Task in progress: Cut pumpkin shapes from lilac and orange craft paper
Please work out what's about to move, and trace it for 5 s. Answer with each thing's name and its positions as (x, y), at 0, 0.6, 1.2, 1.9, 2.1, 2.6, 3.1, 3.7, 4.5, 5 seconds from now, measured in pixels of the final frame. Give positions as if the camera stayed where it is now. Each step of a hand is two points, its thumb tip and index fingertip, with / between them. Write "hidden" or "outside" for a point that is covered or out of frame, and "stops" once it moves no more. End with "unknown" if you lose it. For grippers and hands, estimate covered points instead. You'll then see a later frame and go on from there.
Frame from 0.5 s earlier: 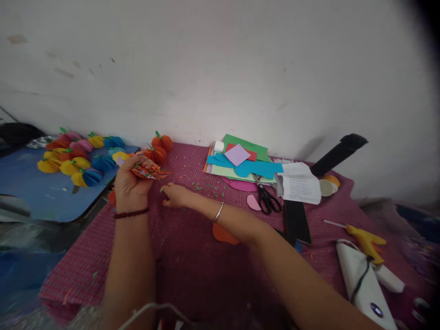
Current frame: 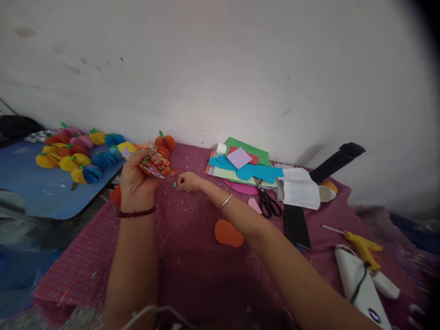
bunch of mostly orange paper scraps: (154, 166) (160, 165) (196, 175) (201, 180) (193, 176) (181, 173) (189, 175) (187, 174) (191, 175) (194, 175)
left hand: (154, 151)/(144, 152) (162, 152)/(150, 153) (196, 160)/(191, 162) (202, 163)/(200, 164) (194, 160)/(187, 164) (180, 158)/(171, 159) (190, 161)/(184, 156) (187, 161)/(179, 161) unknown
right hand: (180, 187)/(179, 188) (183, 188)/(182, 192) (206, 157)/(208, 156) (214, 171)/(199, 150) (227, 180)/(219, 178) (227, 191)/(224, 192) (217, 192)/(214, 191) (202, 191)/(198, 186) (204, 167)/(201, 165) (214, 164)/(208, 165)

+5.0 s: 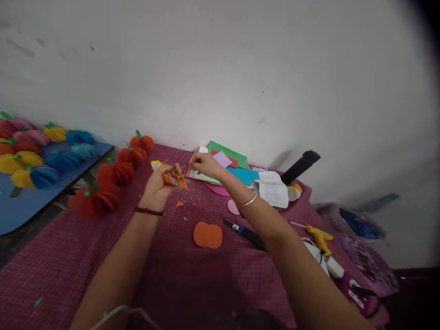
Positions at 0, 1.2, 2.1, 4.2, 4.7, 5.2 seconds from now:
bunch of mostly orange paper scraps: (173, 178) (169, 178) (184, 186) (134, 168) (136, 168) (179, 183)
left hand: (175, 168)/(170, 165) (170, 163)/(163, 166) (189, 166)/(187, 166) (133, 157)/(118, 156) (134, 157)/(124, 156) (185, 170)/(181, 164)
right hand: (194, 167)/(188, 168) (182, 206)/(180, 206) (182, 173)/(181, 171) unknown

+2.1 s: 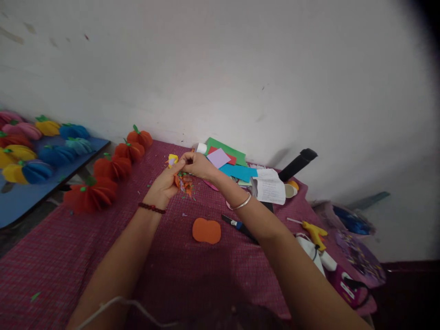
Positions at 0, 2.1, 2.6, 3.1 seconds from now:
bunch of mostly orange paper scraps: (183, 182) (131, 163) (133, 163) (178, 178)
left hand: (187, 161)/(185, 162) (130, 151)/(115, 150) (131, 151)/(121, 150) (184, 165)/(179, 159)

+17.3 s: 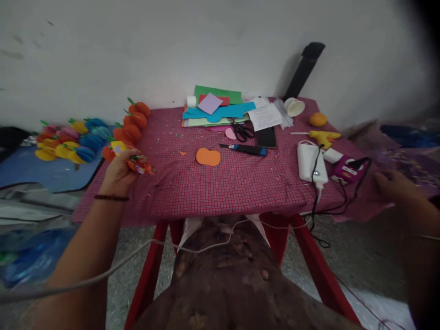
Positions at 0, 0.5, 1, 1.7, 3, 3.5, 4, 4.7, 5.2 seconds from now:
bunch of mostly orange paper scraps: (136, 163) (137, 157) (138, 150) (195, 162) (229, 113) (226, 121) (224, 129) (227, 134) (227, 137)

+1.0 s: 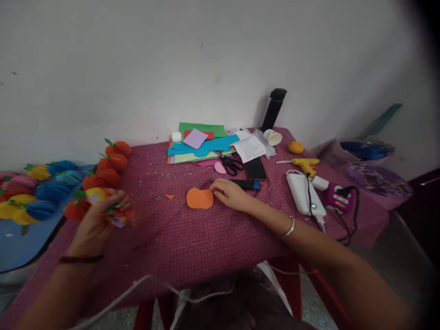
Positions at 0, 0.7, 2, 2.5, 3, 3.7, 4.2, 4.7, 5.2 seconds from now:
bunch of mostly orange paper scraps: (115, 211) (189, 216) (218, 153) (217, 160) (216, 167) (219, 173) (219, 176) stops
left hand: (129, 198)/(118, 198) (190, 229)/(191, 223) (223, 151)/(221, 155) (224, 151)/(223, 154) unknown
right hand: (216, 192)/(209, 193) (148, 176)/(148, 166) (217, 148)/(205, 153) (221, 144)/(211, 152) (212, 157)/(217, 161) (214, 164)/(216, 168) (215, 168)/(218, 173) stops

